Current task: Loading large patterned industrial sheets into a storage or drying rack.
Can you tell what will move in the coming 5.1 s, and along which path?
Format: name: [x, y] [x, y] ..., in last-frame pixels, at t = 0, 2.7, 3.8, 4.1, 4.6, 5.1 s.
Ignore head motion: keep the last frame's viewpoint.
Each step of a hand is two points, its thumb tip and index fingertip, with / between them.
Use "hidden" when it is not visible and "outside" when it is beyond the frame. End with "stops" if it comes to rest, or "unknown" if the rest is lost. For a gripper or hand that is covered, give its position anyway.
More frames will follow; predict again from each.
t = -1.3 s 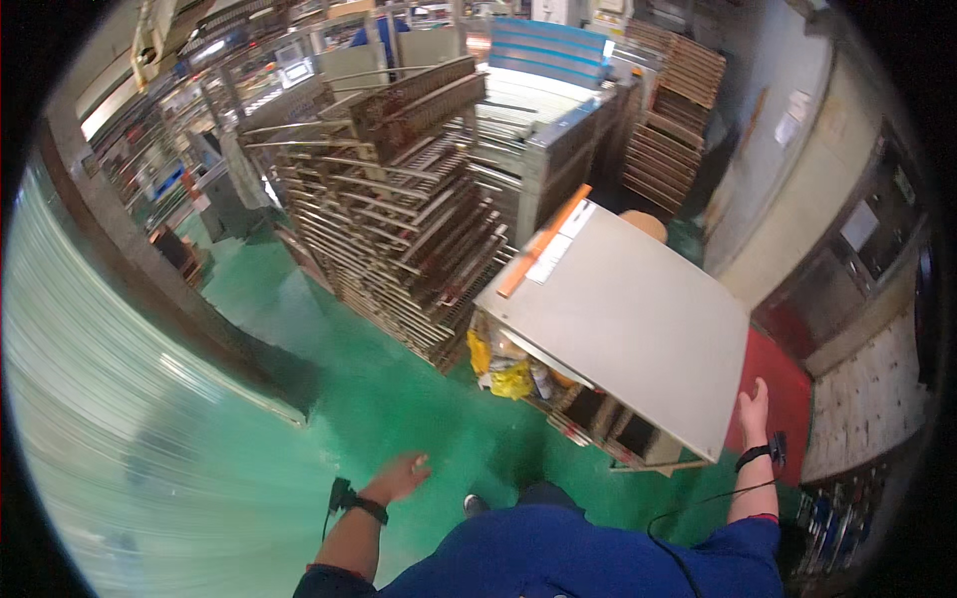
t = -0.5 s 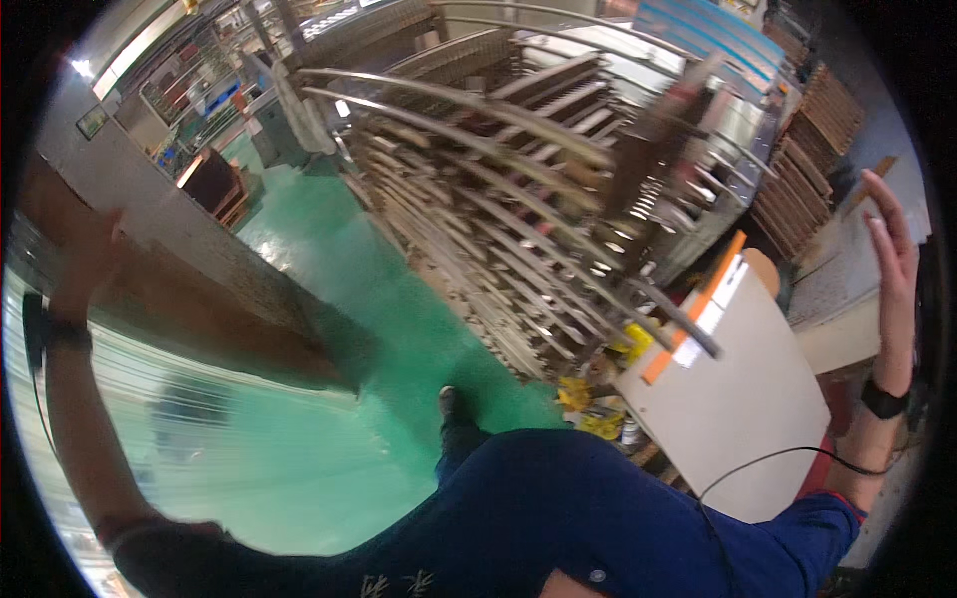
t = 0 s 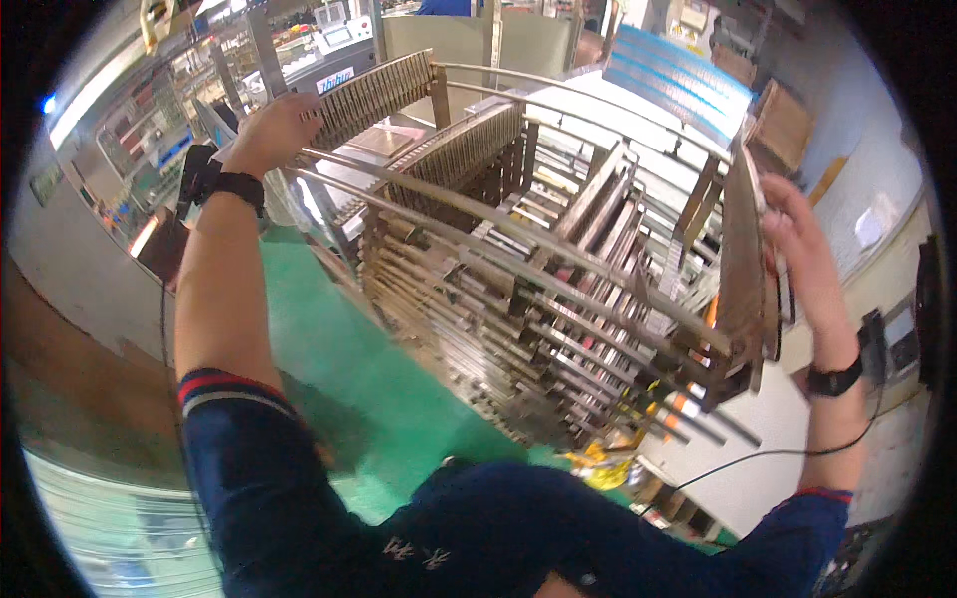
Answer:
slotted metal rack: [523, 194] [827, 508] [748, 450] [742, 413] [721, 383] [702, 397]

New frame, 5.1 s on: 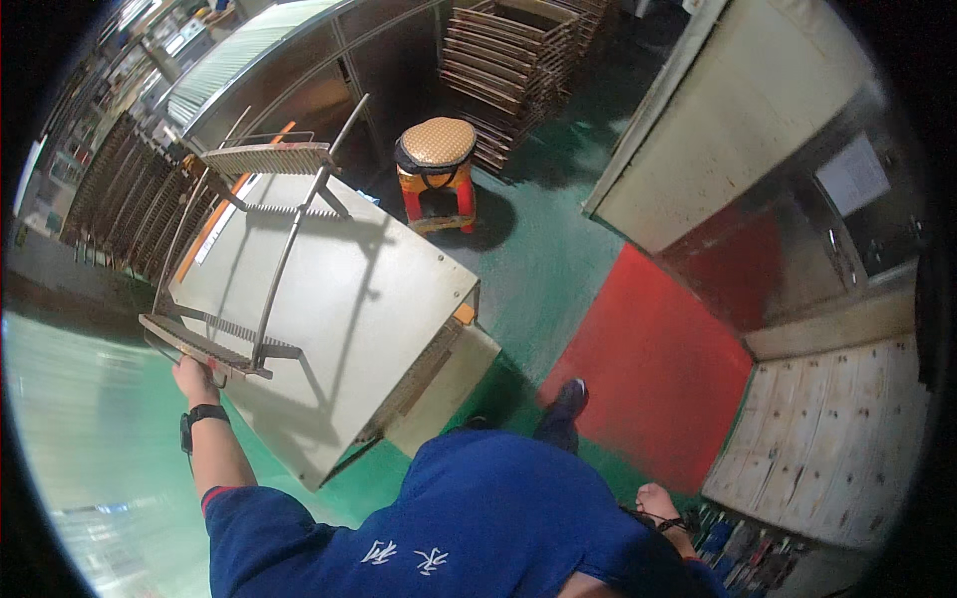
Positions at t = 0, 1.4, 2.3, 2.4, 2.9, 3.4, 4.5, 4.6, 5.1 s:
slotted metal rack: [242, 257] [250, 354] [308, 222] stops
stool with round woven cushion: [437, 161] [437, 161] [432, 159] [436, 161] [453, 187] [440, 189] [446, 198] [446, 196] [438, 194]
left hand: [187, 355]/[191, 348] [279, 454]/[272, 484] [491, 171]/[486, 182] [490, 175]/[489, 187] [475, 197]/[475, 209] [467, 223]/[472, 222] [479, 214]/[476, 230] [472, 204]/[471, 223] [468, 192]/[476, 216]
right hand: [638, 490]/[638, 493] [513, 123]/[510, 126] [442, 137]/[432, 132] [440, 140]/[434, 135] [463, 162]/[474, 164] [424, 171]/[409, 173] [422, 179]/[418, 180] [431, 174]/[417, 180] [423, 160]/[411, 172]

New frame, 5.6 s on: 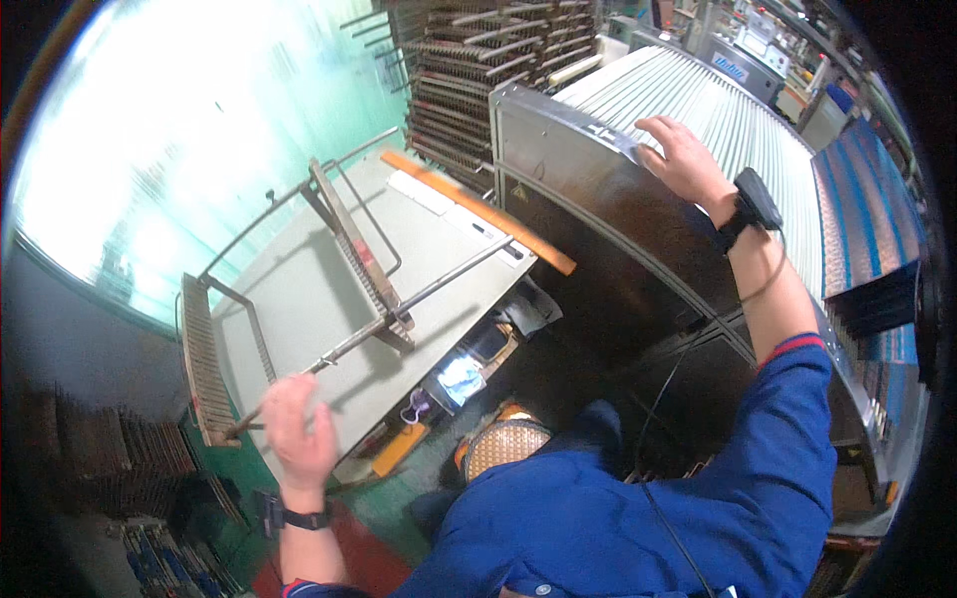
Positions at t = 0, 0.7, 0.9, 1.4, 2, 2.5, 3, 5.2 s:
slotted metal rack: [299, 306] [296, 295] [292, 307] [290, 308] [295, 322] [314, 304] [314, 307] [331, 410]
blue and copper patterned sheet: [864, 209] [864, 209] [864, 209] [864, 209] [864, 209] [864, 209] [874, 207] [674, 41]
left hand: [321, 408]/[310, 381] [334, 381]/[320, 387] [333, 385]/[317, 396] [342, 378]/[326, 387] [331, 364]/[312, 374] [314, 353]/[300, 369] [321, 356]/[307, 371] [198, 373]/[176, 344]
right hand: [643, 149]/[640, 126] [654, 168]/[652, 149] [652, 167]/[647, 147] [663, 164]/[658, 142] [656, 146]/[652, 132] [812, 161]/[841, 135] [873, 234]/[898, 238] [855, 143]/[837, 108]

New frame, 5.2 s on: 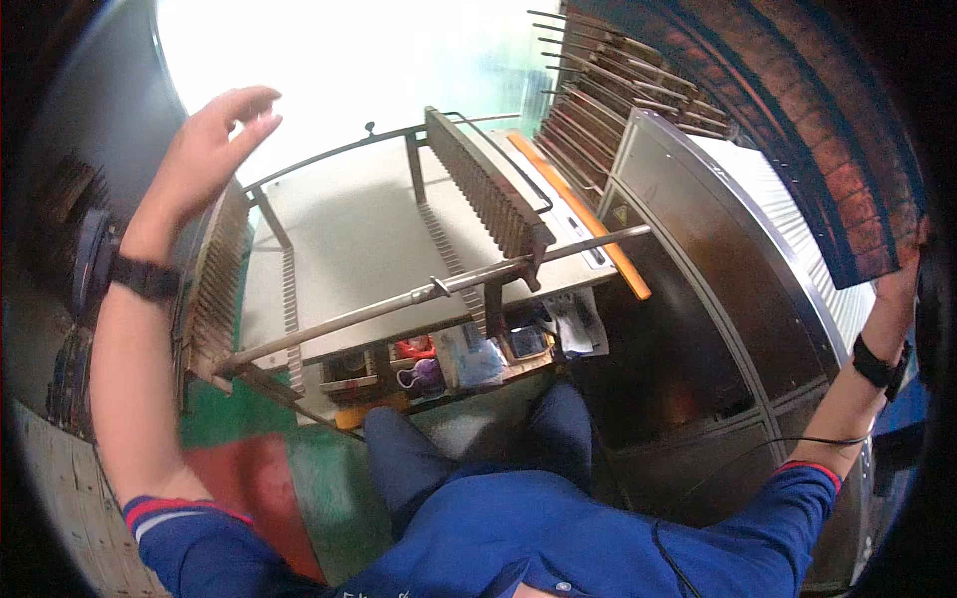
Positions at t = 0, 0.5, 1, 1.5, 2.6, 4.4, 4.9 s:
blue and copper patterned sheet: [800, 127] [459, 78] [384, 108] [367, 104] [373, 96] [347, 95] [350, 88]
left hand: [278, 123]/[274, 102] [155, 84]/[164, 81] [143, 139]/[145, 134] [142, 150]/[152, 143] [148, 146]/[154, 149] [199, 122]/[204, 131] [200, 122]/[202, 137]

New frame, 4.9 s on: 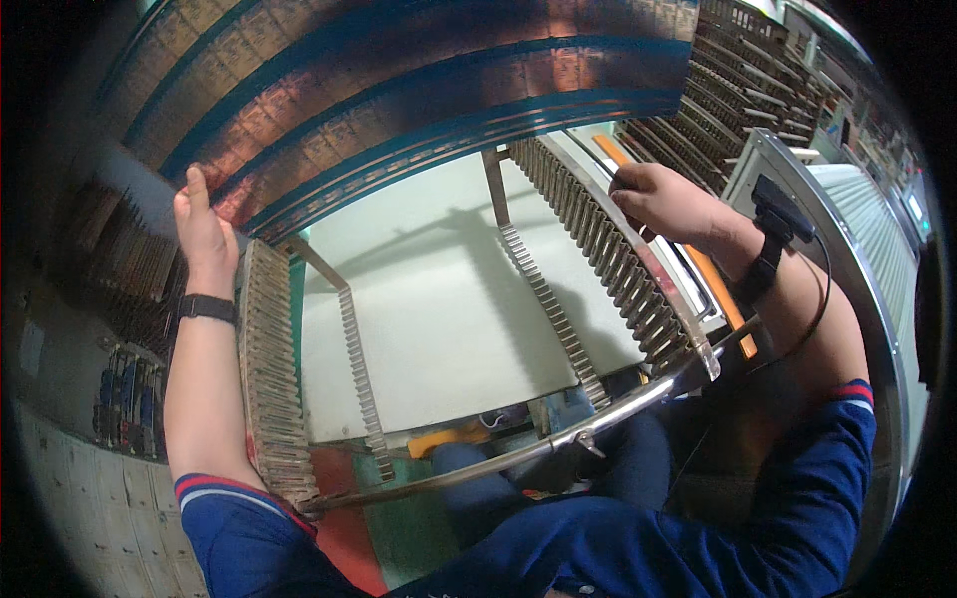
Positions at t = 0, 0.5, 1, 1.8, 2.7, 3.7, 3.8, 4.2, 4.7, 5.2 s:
slotted metal rack: [456, 336] [502, 312] [494, 319] [497, 329] [508, 330] stops
blue and copper patterned sheet: [396, 90] [408, 68] [399, 75] [409, 82] [398, 94] [413, 97] [413, 97] [402, 94] [415, 97] [420, 96]
right hand: [616, 195]/[614, 205] [718, 186]/[715, 185] [590, 211]/[596, 202] [640, 176]/[649, 172] [639, 68]/[641, 61] [664, 132]/[654, 88] [664, 133]/[653, 89] [616, 182]/[629, 179] [638, 199]/[649, 194] [645, 171]/[649, 167]

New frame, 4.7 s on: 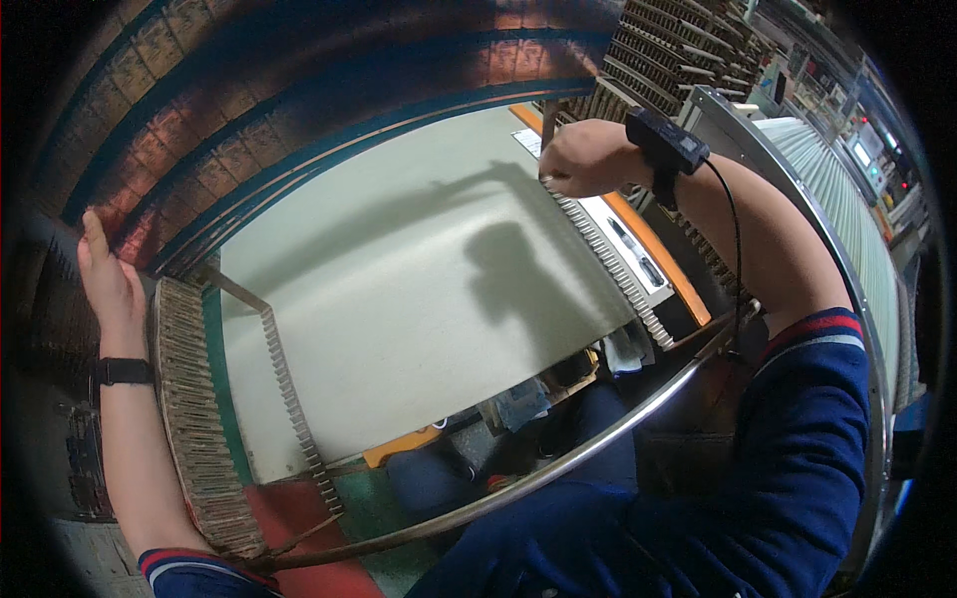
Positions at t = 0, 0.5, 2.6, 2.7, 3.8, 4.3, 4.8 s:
slotted metal rack: [441, 332] [445, 336] [411, 334] stops
blue and copper patterned sheet: [314, 90] [318, 88] [310, 118] [316, 114] [309, 78] [312, 92] [329, 71]
left hand: [87, 214]/[105, 207] [91, 208]/[109, 203] [99, 202]/[107, 201] [103, 201]/[107, 202] unknown
right hand: [569, 172]/[582, 165] [576, 140]/[581, 136] [609, 10]/outside [610, 12]/outside unknown

